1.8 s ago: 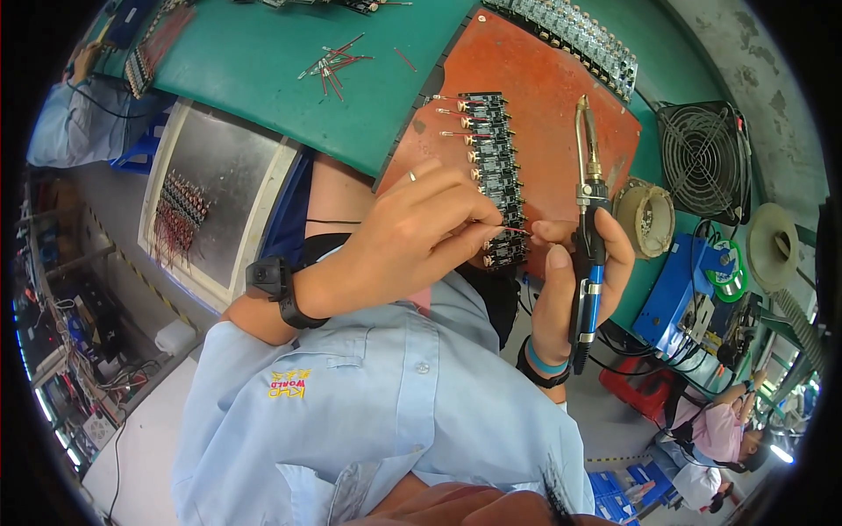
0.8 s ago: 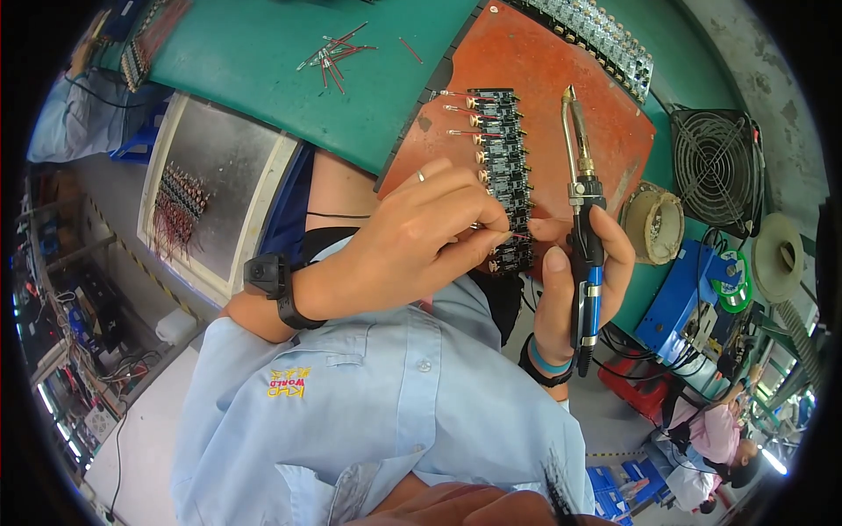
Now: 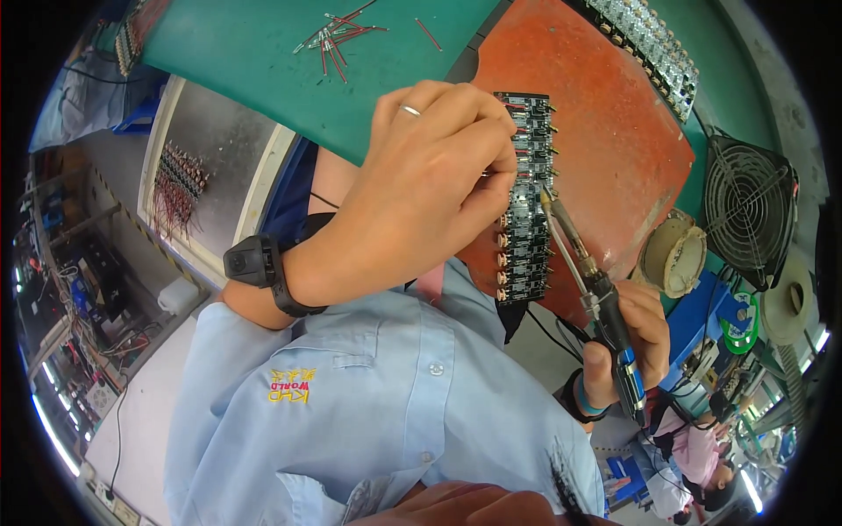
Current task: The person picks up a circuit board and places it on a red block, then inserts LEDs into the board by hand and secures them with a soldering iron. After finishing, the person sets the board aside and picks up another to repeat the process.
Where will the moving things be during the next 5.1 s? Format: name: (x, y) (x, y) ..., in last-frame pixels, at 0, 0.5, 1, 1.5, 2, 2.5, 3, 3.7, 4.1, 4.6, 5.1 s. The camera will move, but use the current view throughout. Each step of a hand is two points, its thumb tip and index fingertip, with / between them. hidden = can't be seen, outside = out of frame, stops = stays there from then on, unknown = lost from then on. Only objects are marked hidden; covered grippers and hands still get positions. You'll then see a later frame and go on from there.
black and blue soldering iron: (600, 300) (596, 293) (617, 299) (598, 295) (636, 292) (660, 280) (641, 283) (641, 268) (653, 270) (646, 292) (634, 295)
LED with red leads: (513, 175) (518, 175) hidden hidden hidden hidden (489, 176) stops
right hand: (580, 354)/(630, 300) (571, 333)/(617, 290) (585, 349)/(636, 301) (570, 340)/(618, 292) (606, 339)/(651, 292) (653, 324)/(670, 279) (631, 318)/(651, 284) (633, 292)/(652, 266) (645, 290)/(661, 264) (640, 318)/(660, 283) (629, 329)/(654, 285)

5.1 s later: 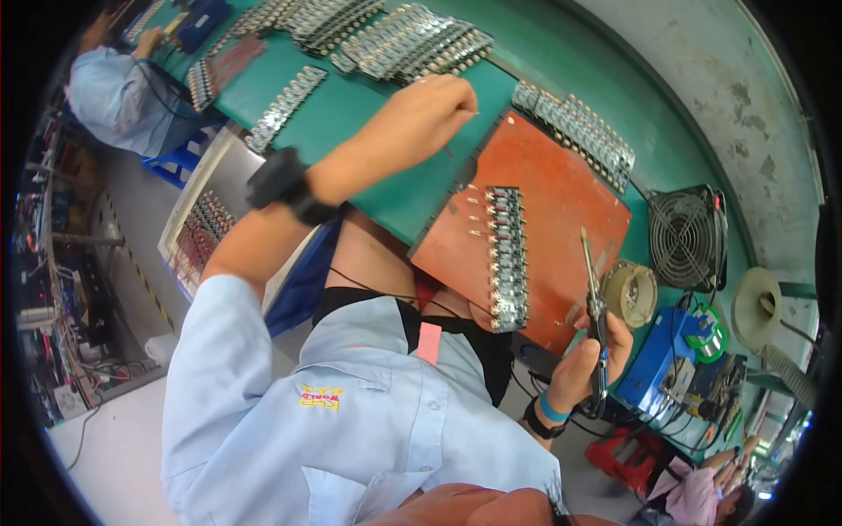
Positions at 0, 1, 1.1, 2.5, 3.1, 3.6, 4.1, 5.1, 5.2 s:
black and blue soldering iron: (596, 320) (572, 305) (570, 305) (571, 305) (590, 303) (574, 330) (565, 326) (590, 318) (592, 321)
LED with red leads: (468, 110) (534, 322) (533, 323) (516, 309) (502, 271) hidden hidden hidden hidden
left hand: (462, 116)/(465, 108) (521, 328)/(533, 317) (520, 327)/(532, 315) (496, 310)/(500, 300) (486, 278)/(489, 273) (489, 251)/(491, 249) stops
right hand: (596, 342)/(612, 312) (542, 320)/(574, 292) (542, 320)/(574, 292) (546, 323)/(577, 285) (577, 329)/(602, 291) (569, 370)/(601, 326) (551, 360)/(581, 322) (582, 359)/(614, 321) (584, 360)/(614, 323)

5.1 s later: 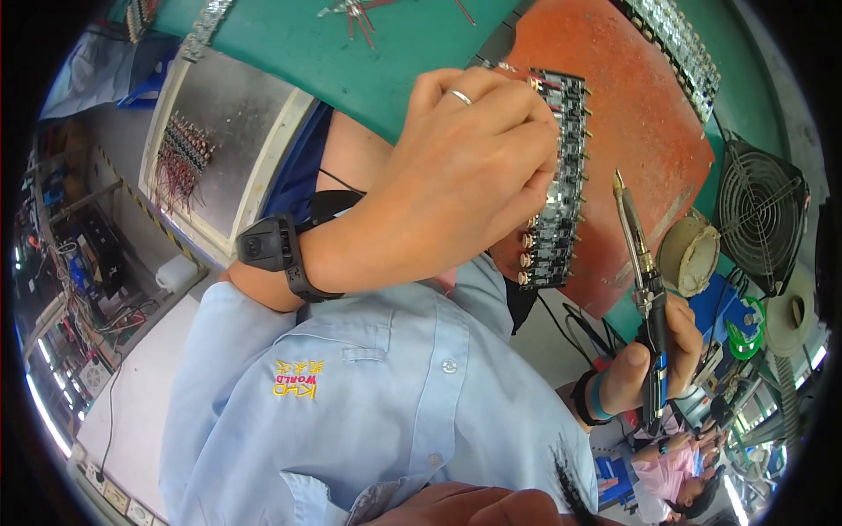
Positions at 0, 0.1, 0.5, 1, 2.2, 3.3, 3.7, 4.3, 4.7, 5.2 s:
black and blue soldering iron: (650, 297) (651, 302) (664, 285) (659, 283) (628, 279) (604, 313) (601, 313) (646, 304) (657, 298) (646, 289)
LED with red leads: hidden hidden hidden hidden (550, 280) (547, 198) (547, 198) hidden hidden hidden
left hand: (531, 171)/(532, 170) (535, 173)/(536, 171) (389, 44)/(380, 35) (353, 91)/(356, 83) (515, 269)/(515, 264) (523, 193)/(520, 189) (519, 189)/(520, 192) (525, 208)/(530, 184) (479, 124)/(479, 96) (358, 21)/(355, 15)
right hand: (628, 356)/(674, 307) (629, 356)/(673, 308) (657, 318)/(677, 282) (637, 318)/(661, 271) (592, 295)/(639, 264) (579, 349)/(625, 319) (575, 351)/(622, 320) (624, 355)/(668, 314) (645, 336)/(673, 297) (636, 315)/(659, 279)

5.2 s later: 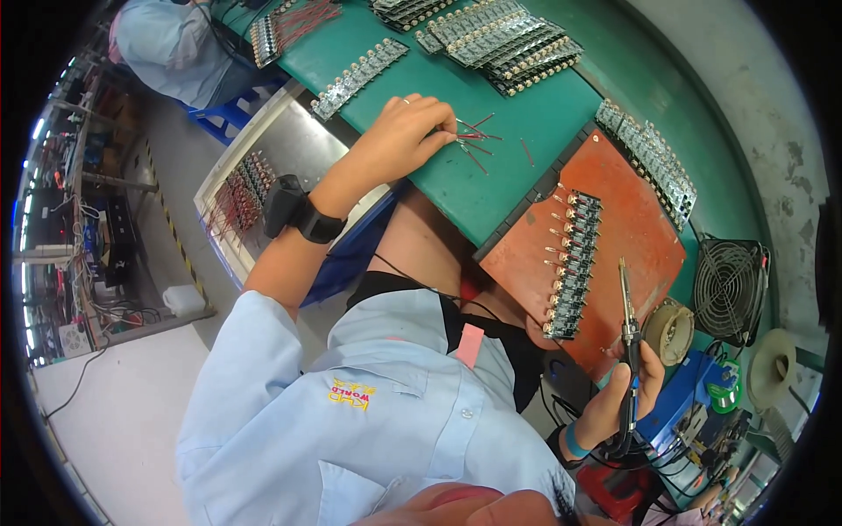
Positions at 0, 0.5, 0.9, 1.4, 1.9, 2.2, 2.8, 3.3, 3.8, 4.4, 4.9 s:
black and blue soldering iron: (631, 350) (628, 342) (626, 342) (619, 331) (623, 342) (623, 339) (651, 373) (631, 399) (639, 400) (670, 380) (669, 373)
LED with red leads: (467, 137) (530, 223) (474, 159) (569, 338) (575, 337) (575, 338) hidden hidden hidden hidden hidden
left hand: (449, 139)/(448, 134) (507, 212)/(505, 205) (463, 157)/(461, 145) (547, 338)/(554, 324) (553, 337)/(568, 328) (555, 335)/(566, 329) (551, 287)/(559, 281) (509, 225)/(506, 225) (493, 207)/(487, 208) (469, 202)/(467, 201) (462, 206)/(460, 203)
right hand: (625, 367)/(642, 343) (619, 369)/(636, 330) (614, 374)/(638, 327) (585, 348)/(618, 319) (595, 347)/(629, 324) (594, 348)/(628, 326) (620, 395)/(650, 364) (620, 401)/(643, 383) (629, 401)/(650, 383) (665, 407)/(673, 383) (668, 394)/(672, 374)

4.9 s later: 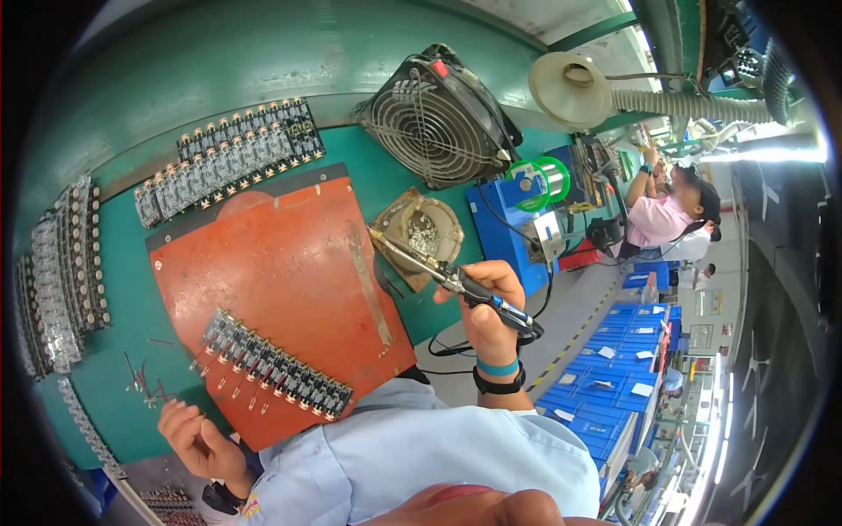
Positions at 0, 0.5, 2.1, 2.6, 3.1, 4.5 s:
black and blue soldering iron: (460, 283) hidden (455, 276) (470, 282) (488, 298) (484, 300)
left hand: (201, 421)/(198, 419) (196, 423)/(196, 422) (193, 413)/(192, 412) (189, 401)/(188, 402) (163, 354)/(160, 341) (176, 329)/(172, 319)

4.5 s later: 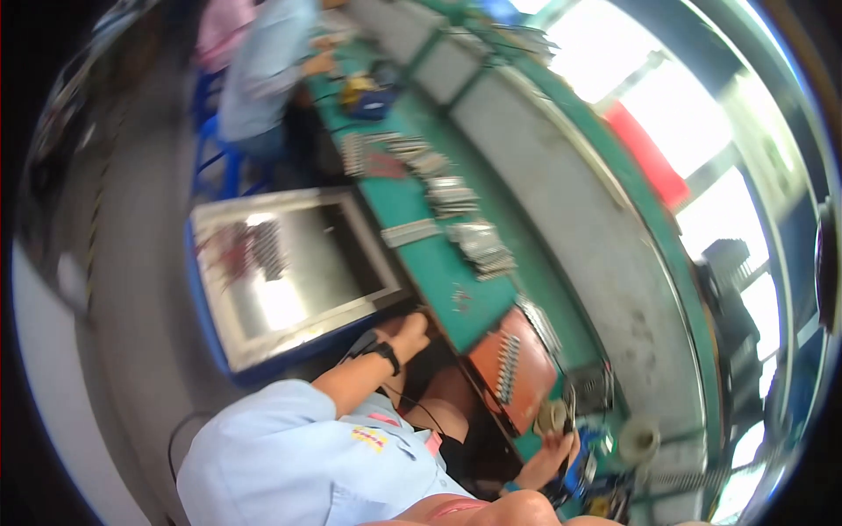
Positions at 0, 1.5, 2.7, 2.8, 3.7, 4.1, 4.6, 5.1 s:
black and blue soldering iron: (567, 434) (553, 415) (538, 418) (536, 417) (527, 417) (542, 415) (539, 420) (568, 447)
left hand: (431, 318)/(442, 316) (488, 363)/(485, 361) (494, 373)/(498, 369) stops
right hand: (570, 438)/(572, 431) (560, 426)/(558, 416) (543, 432)/(548, 421) (540, 432)/(546, 421) (523, 429)/(535, 415) (535, 427)/(546, 417) (543, 428)/(547, 423) (570, 454)/(568, 452)

